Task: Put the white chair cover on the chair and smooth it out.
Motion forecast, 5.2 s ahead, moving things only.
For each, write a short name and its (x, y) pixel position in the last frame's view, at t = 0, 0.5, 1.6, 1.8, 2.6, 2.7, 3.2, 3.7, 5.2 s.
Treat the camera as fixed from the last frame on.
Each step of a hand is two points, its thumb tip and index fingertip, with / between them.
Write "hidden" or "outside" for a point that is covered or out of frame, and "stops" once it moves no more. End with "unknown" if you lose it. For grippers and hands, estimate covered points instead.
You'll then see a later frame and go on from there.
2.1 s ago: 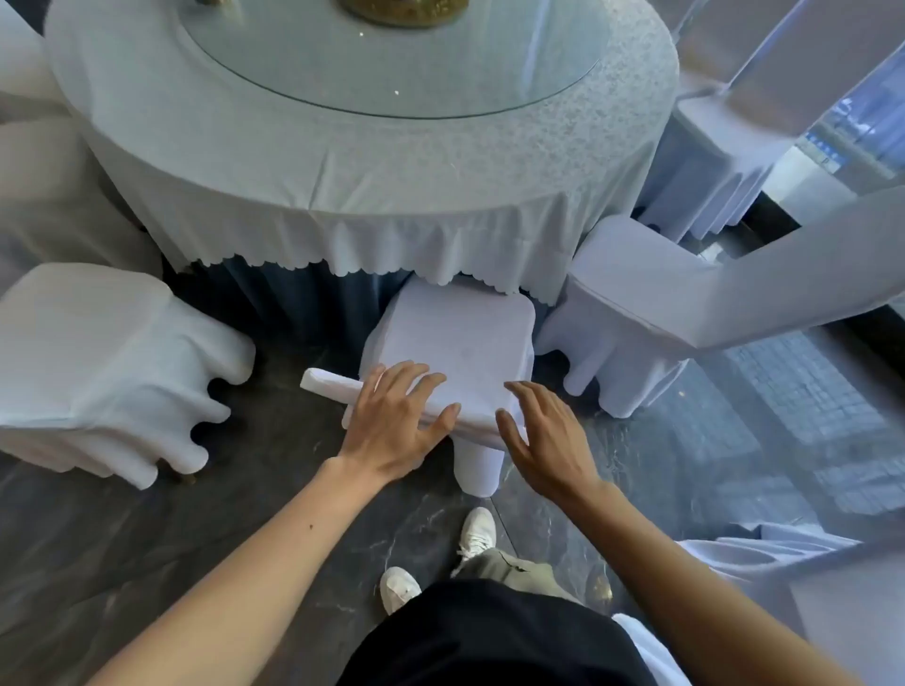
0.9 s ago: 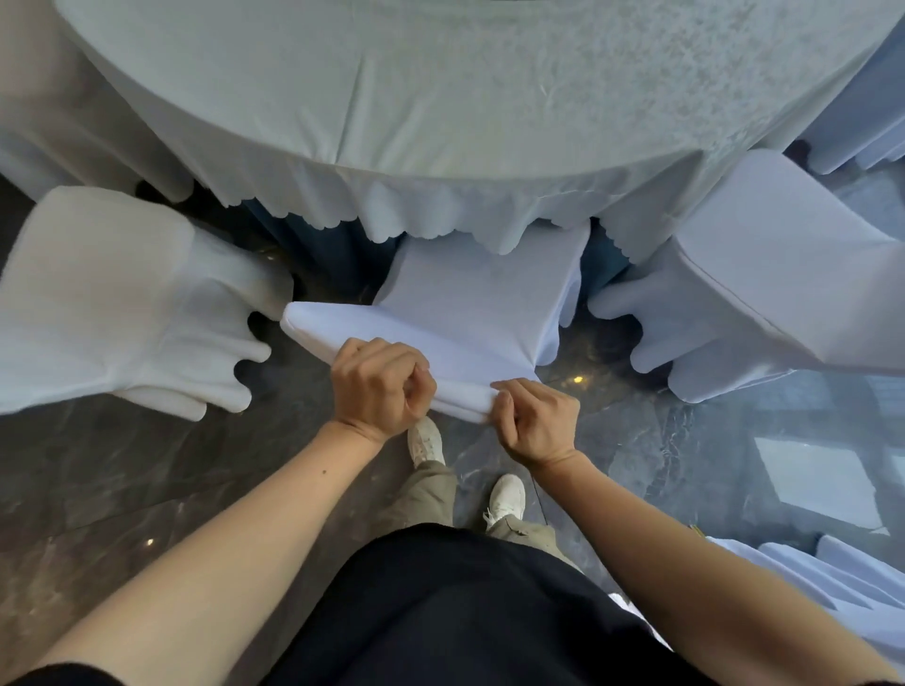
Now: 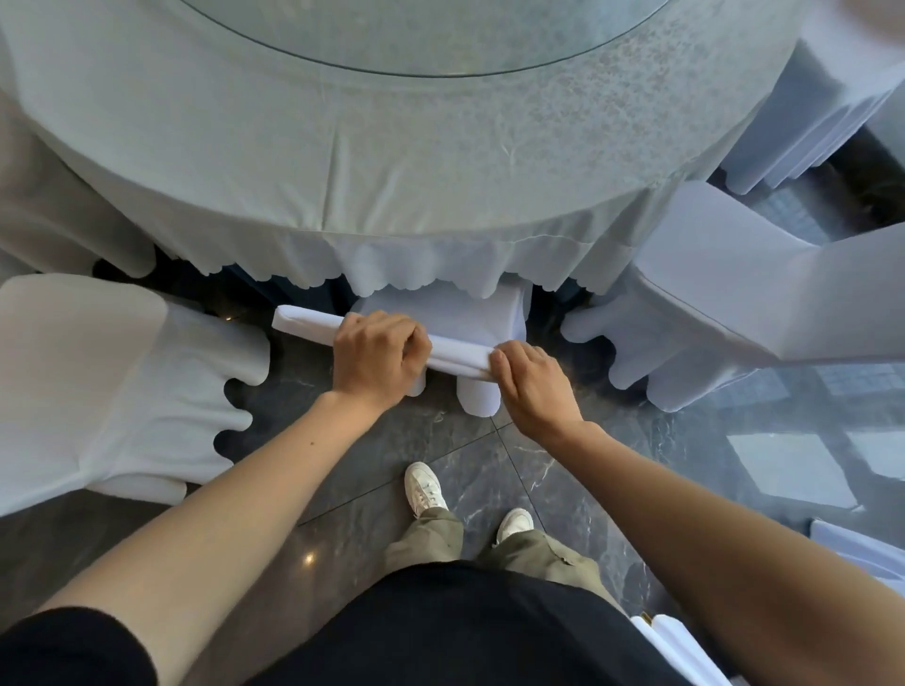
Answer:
lavender-white covered banquet chair: (742, 297) (742, 297) (742, 297) (742, 297) (741, 295) (739, 298) (732, 296) (726, 298) (643, 220)
left hand: (415, 329)/(411, 345) (627, 372)/(605, 349) outside outside outside outside outside outside outside
right hand: (501, 354)/(502, 366) (691, 375)/(686, 346) outside outside outside outside outside outside outside

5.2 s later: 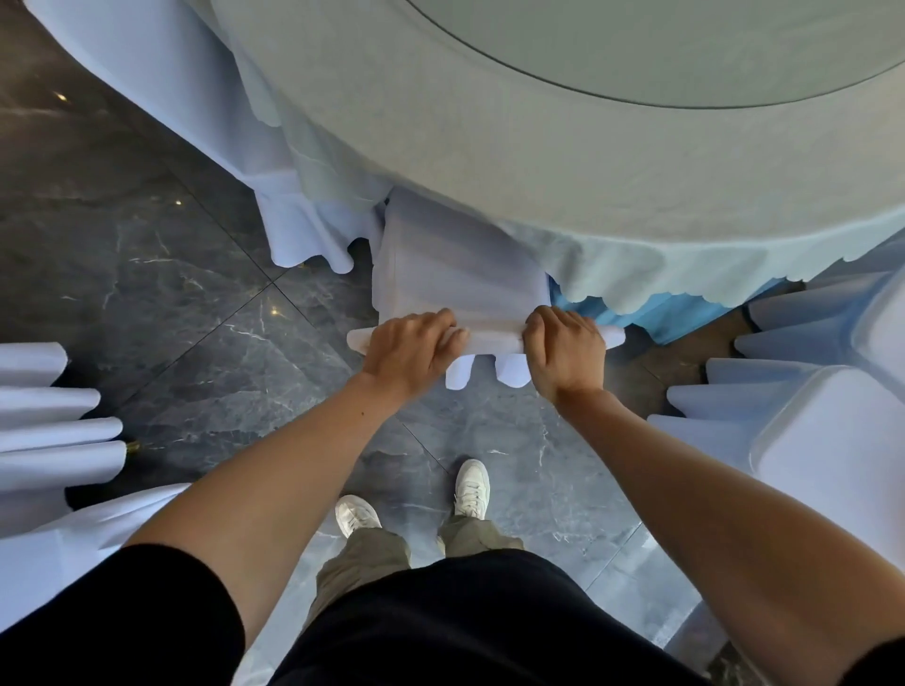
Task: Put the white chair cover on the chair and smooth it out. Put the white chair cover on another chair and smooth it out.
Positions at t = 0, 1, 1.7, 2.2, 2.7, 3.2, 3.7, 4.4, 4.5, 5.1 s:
lavender-white covered banquet chair: (467, 297) (439, 305) (439, 305) hidden hidden hidden hidden hidden hidden hidden
left hand: (458, 324)/(439, 334) outside outside outside outside outside outside outside outside outside
right hand: (538, 320)/(540, 343) outside outside outside outside outside outside outside outside outside

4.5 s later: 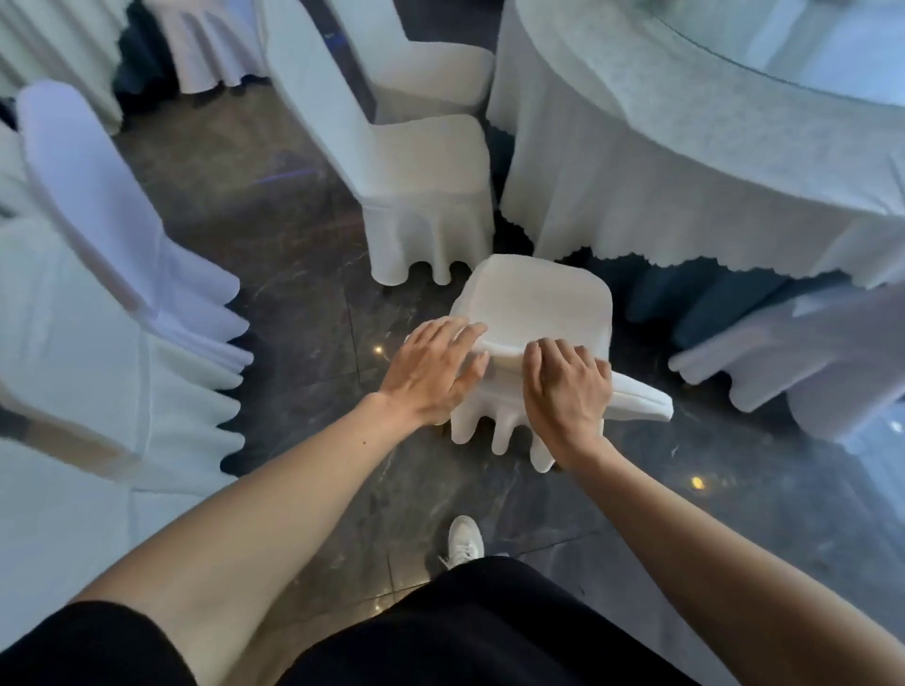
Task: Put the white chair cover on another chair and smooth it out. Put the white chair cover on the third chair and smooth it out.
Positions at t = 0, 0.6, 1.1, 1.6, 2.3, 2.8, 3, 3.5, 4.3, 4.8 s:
white covered banquet chair: (526, 347) (521, 354) (549, 339) (622, 282) (638, 273) (544, 201) stops
left hand: (482, 354)/(478, 332) (479, 361)/(487, 344) (527, 318)/(536, 295) (658, 234)/(663, 214) (693, 216)/(695, 206) (626, 150)/(633, 146) (546, 99)/(552, 100) (269, 22)/(280, 24) outside outside
right hand: (539, 346)/(538, 365) (531, 330)/(535, 358) (591, 295)/(591, 311) (729, 211)/(723, 231) (760, 196)/(754, 218) (659, 131)/(678, 136) (574, 84)/(592, 86) (307, 15)/(330, 14) outside outside

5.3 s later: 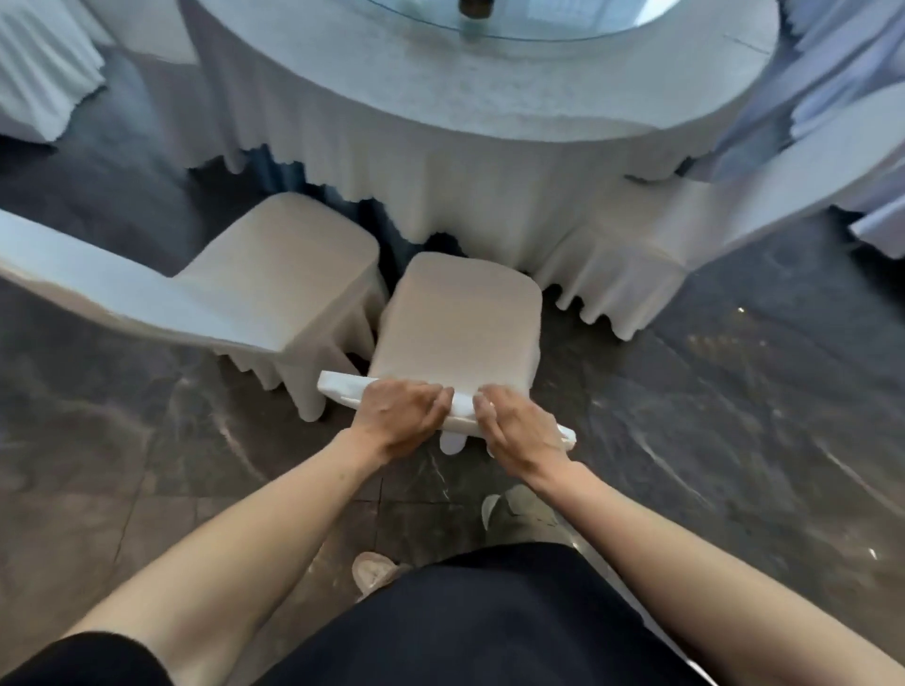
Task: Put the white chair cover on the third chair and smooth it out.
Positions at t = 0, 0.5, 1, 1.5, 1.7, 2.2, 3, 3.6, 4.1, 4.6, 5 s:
white covered banquet chair: (455, 361) (458, 364) (467, 298) (458, 285) (463, 276) stops
white covered banquet chair: (254, 304) (254, 304) (254, 304) (254, 304) (254, 304) (254, 304) (254, 304) (254, 304) (252, 291) (252, 286) (255, 279)
left hand: (448, 388)/(426, 411) (449, 379)/(432, 399) (467, 247)/(456, 270) (455, 214)/(444, 239) (455, 209)/(444, 236) (434, 249)/(427, 227) outside outside outside outside outside
right hand: (480, 397)/(479, 401) (494, 386)/(498, 411) (511, 256)/(514, 283) (495, 228)/(499, 253) (496, 226)/(499, 253) (470, 234)/(474, 229) (43, 330)/(61, 298) outside outside/(5, 254) outside/(21, 251) (11, 195)/(38, 224)

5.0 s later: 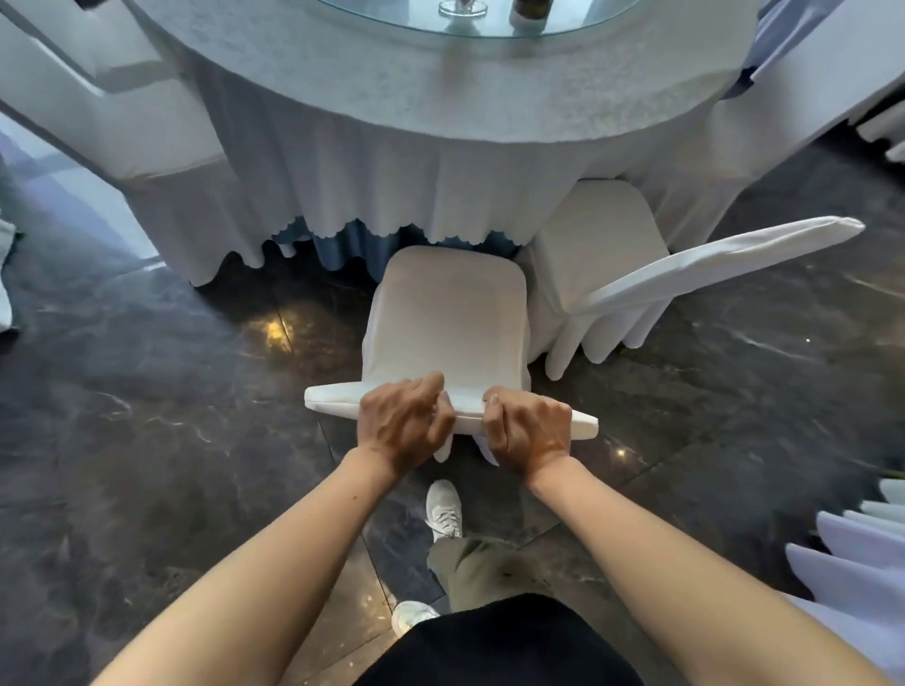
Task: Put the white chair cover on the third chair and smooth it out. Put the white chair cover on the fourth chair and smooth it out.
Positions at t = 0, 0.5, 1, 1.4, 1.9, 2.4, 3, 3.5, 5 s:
white covered banquet chair: (608, 276) (608, 276) (608, 276) (608, 276) (608, 276) (608, 276) (608, 276) (608, 276) (668, 288)
white covered banquet chair: (450, 361) (414, 312) (405, 290) (397, 282) (406, 289) stops
left hand: (435, 386)/(422, 400) (370, 263)/(361, 277) (337, 195)/(332, 209) (332, 180)/(325, 193) (408, 208)/(406, 197) (749, 244)/(722, 221) (896, 227)/(873, 209) (844, 214)/(804, 200) outside
right hand: (491, 387)/(494, 405) (412, 268)/(425, 296) (376, 201)/(390, 232) (373, 187)/(387, 219) (457, 214)/(468, 208) (776, 233)/(775, 213) outside (881, 189)/(856, 184) outside

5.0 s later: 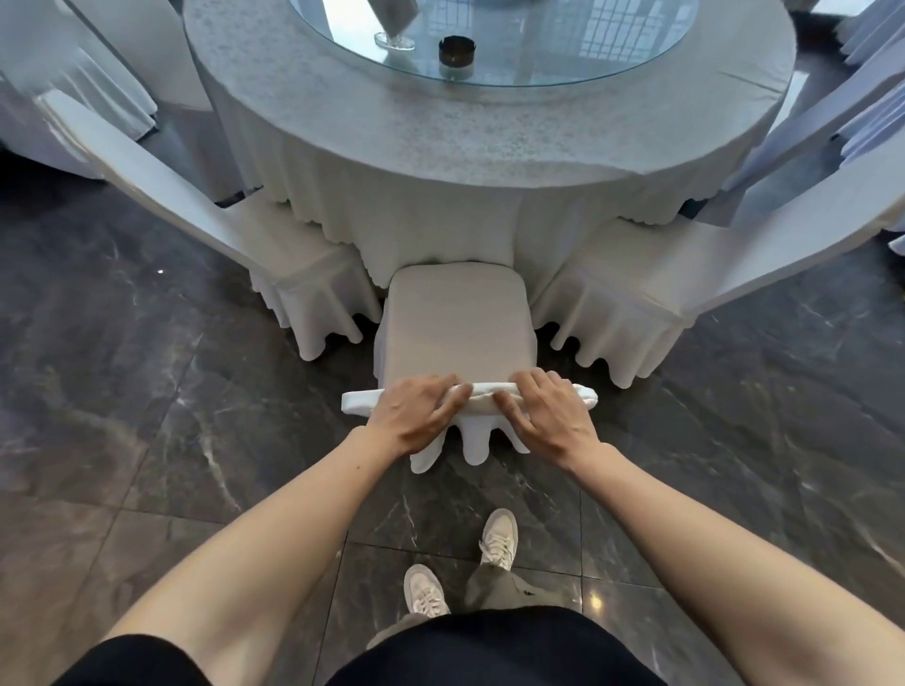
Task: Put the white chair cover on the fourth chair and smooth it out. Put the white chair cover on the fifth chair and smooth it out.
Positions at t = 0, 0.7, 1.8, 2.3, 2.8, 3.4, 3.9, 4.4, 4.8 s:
white covered banquet chair: (665, 283) (665, 283) (665, 283) (665, 283) (665, 283) (665, 283) (665, 283) (665, 283) (684, 268)
white covered banquet chair: (460, 361) (464, 332) (468, 284) stops
left hand: (465, 383)/(455, 394) (447, 306)/(435, 326) (444, 216)/(435, 239) (471, 225)/(466, 221) (610, 225)/(604, 214) (888, 228)/(858, 214) outside outside outside
right hand: (499, 388)/(515, 391) (501, 308)/(513, 332) (495, 220)/(509, 245) (503, 247)/(516, 233) (636, 234)/(650, 218) outside outside outside outside

